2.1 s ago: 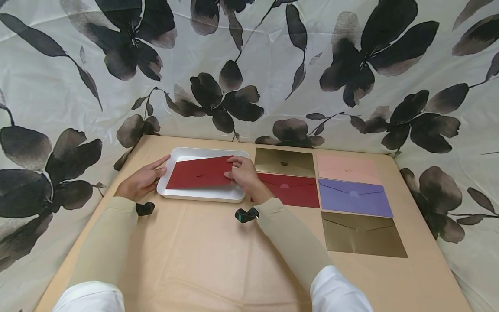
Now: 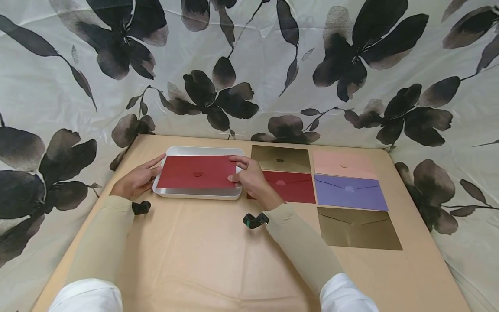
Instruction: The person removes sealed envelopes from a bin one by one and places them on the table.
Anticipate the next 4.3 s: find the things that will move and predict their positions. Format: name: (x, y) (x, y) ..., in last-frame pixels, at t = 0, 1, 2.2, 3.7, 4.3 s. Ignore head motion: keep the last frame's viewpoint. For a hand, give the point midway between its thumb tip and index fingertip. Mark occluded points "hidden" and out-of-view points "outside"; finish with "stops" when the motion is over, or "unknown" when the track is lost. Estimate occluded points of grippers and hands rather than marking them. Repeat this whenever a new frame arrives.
red envelope with heart seal: (197, 172) (200, 177) (208, 183) (217, 187) (223, 187)
right hand: (225, 168) (229, 173) (236, 179) (246, 182) (250, 183)

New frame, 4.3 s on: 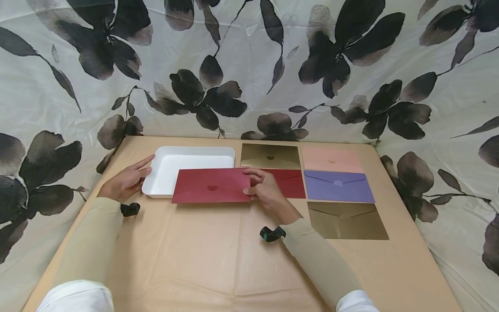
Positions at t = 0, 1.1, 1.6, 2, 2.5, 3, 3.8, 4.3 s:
red envelope with heart seal: (213, 185) (223, 190) (229, 192) (232, 194) (235, 197) (239, 200) (246, 205) (250, 209)
right hand: (240, 181) (252, 186) (257, 188) (260, 190) (263, 193) (268, 196) (275, 201) (280, 204)

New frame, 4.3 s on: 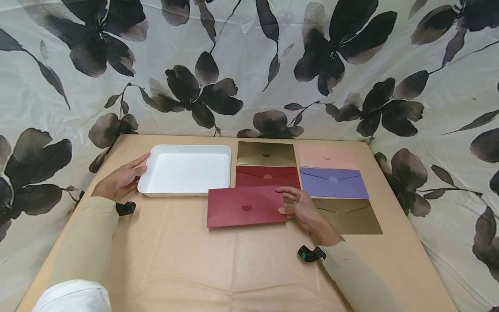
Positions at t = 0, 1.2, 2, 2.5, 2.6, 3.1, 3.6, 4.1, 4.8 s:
red envelope with heart seal: (246, 206) (259, 211) (265, 214) (268, 215) stops
right hand: (276, 201) (288, 207) (294, 211) (297, 212) stops

